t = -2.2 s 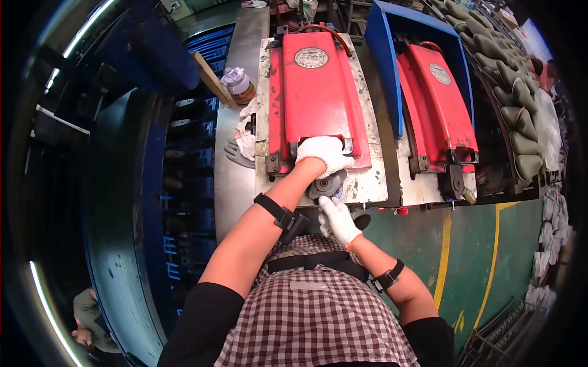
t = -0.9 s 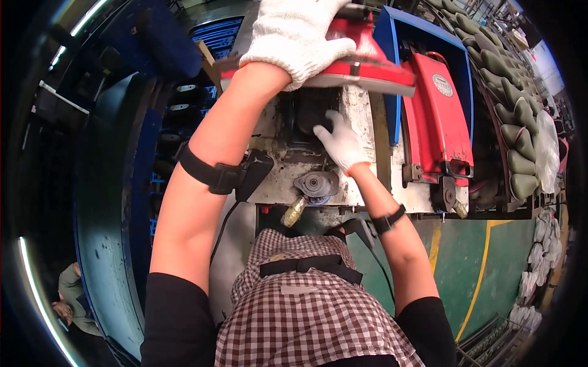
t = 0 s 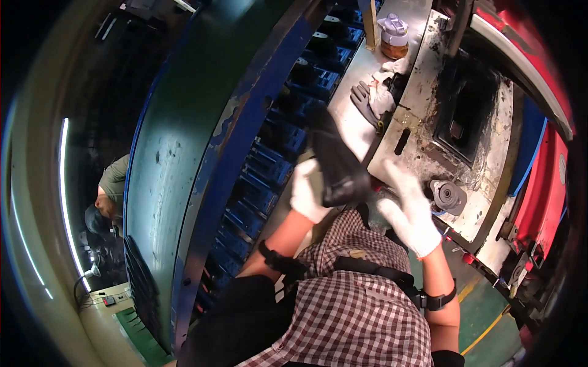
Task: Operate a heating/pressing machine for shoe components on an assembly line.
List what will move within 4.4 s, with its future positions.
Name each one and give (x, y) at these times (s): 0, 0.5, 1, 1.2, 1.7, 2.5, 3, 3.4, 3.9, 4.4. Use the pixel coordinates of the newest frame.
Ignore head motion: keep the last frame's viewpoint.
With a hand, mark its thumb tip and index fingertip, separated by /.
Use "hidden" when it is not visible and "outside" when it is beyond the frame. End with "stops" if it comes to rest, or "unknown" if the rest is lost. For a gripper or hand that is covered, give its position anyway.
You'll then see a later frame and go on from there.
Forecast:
red press lid with dull round badge: (530, 50) (530, 50) (530, 50) (530, 50) (530, 50) (530, 50) (554, 92) (536, 129) (517, 133) (525, 144)
cam latch with brass handle: (445, 197) (445, 197) (445, 197) (445, 197) (445, 197) (445, 197) (445, 197) (445, 197) (443, 204) (465, 216)
black shoe: (338, 163) (259, 149) hidden hidden hidden hidden hidden hidden hidden hidden
black shoe: hidden hidden hidden hidden (250, 205) (469, 108) (467, 104) hidden hidden hidden
left hand: (314, 157)/(333, 143) (243, 149)/(251, 149) (280, 176)/(281, 179) (278, 185)/(278, 187) (250, 217)/(250, 211) (450, 77)/outside unknown
right hand: (382, 205)/(388, 168) (432, 190)/(435, 174) (422, 186)/(429, 175) (421, 187)/(429, 174) (421, 187)/(425, 178) (461, 106)/(483, 95) (450, 109)/(475, 99) (462, 212)/(467, 203) (400, 199)/(382, 192) (470, 232)/(463, 230)

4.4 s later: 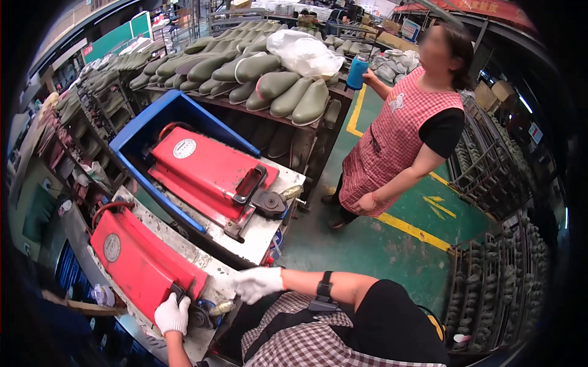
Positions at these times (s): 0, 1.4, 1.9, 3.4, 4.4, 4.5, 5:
red press lid with dull round badge: (142, 261) (122, 233) stops
red press lid with white round badge: (210, 170) (207, 164) (210, 131) (207, 124) stops
cam latch with brass handle: (277, 200) (275, 209) (275, 210) (275, 210) (275, 209) (276, 208) (271, 217)
left hand: (187, 299)/(177, 301) (259, 184)/(251, 162) (200, 109)/(201, 86) (195, 100)/(196, 77) stops
right hand: (234, 281)/(233, 287) (280, 220)/(286, 215) (280, 208)/(279, 201) (282, 209)/(281, 201) (281, 208)/(281, 200) (282, 206)/(281, 198) (274, 193)/(272, 190)

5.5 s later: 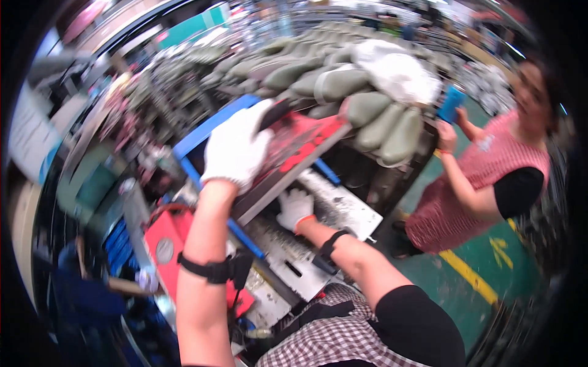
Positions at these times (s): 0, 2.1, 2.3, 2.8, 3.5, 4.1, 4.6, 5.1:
red press lid with white round badge: (287, 151) (264, 151) (264, 151) (264, 151) (264, 151) (279, 144) (277, 151) (284, 183)
black shoe: (274, 207) outside outside hidden hidden hidden hidden hidden
black shoe: hidden outside outside outside (277, 246) (282, 206) (276, 195) hidden
left hand: (268, 132)/(268, 102) outside outside outside (238, 315)/(206, 286) (239, 159)/(210, 125) (252, 144)/(243, 126) (306, 211)/(299, 203)
right hand: (284, 214)/(283, 188) (262, 335)/(242, 332) (264, 337)/(245, 332) (254, 345)/(239, 339) (288, 266)/(287, 230) (284, 212)/(285, 188) (279, 213)/(281, 191) (357, 249)/(358, 246)

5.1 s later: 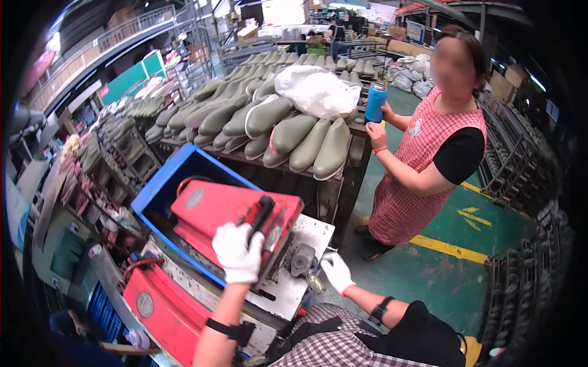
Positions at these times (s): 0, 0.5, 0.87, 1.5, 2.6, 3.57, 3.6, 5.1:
left hand: (258, 238)/(250, 231) (277, 266)/(272, 253) (278, 265)/(273, 255) (264, 294)/(256, 280) (218, 347)/(207, 347) stops
right hand: (321, 261)/(322, 258) (313, 276)/(311, 278) (307, 237)/(311, 228) (300, 235)/(301, 231) stops

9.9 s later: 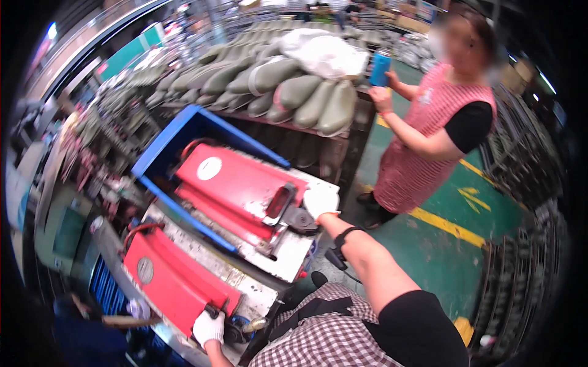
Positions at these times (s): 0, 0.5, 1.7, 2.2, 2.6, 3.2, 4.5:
red press lid with dull round badge: (177, 280) (177, 280) (175, 285) (141, 282) (137, 297) (137, 297) hidden
cam latch with brass handle: (243, 328) (243, 328) (240, 336) (244, 348) stops
black shoe: hidden hidden hidden (176, 303) (180, 296) outside hidden
left hand: (221, 312)/(215, 314) (226, 310)/(223, 314) (215, 317)/(205, 311) (133, 311)/(102, 294) outside/(170, 364) outside outside
right hand: (309, 193)/(310, 191) (312, 185)/(313, 180) (257, 360)/(268, 353) (191, 320)/(176, 296) (186, 306)/(180, 280) (228, 342)/(213, 339) (234, 327)/(226, 327)

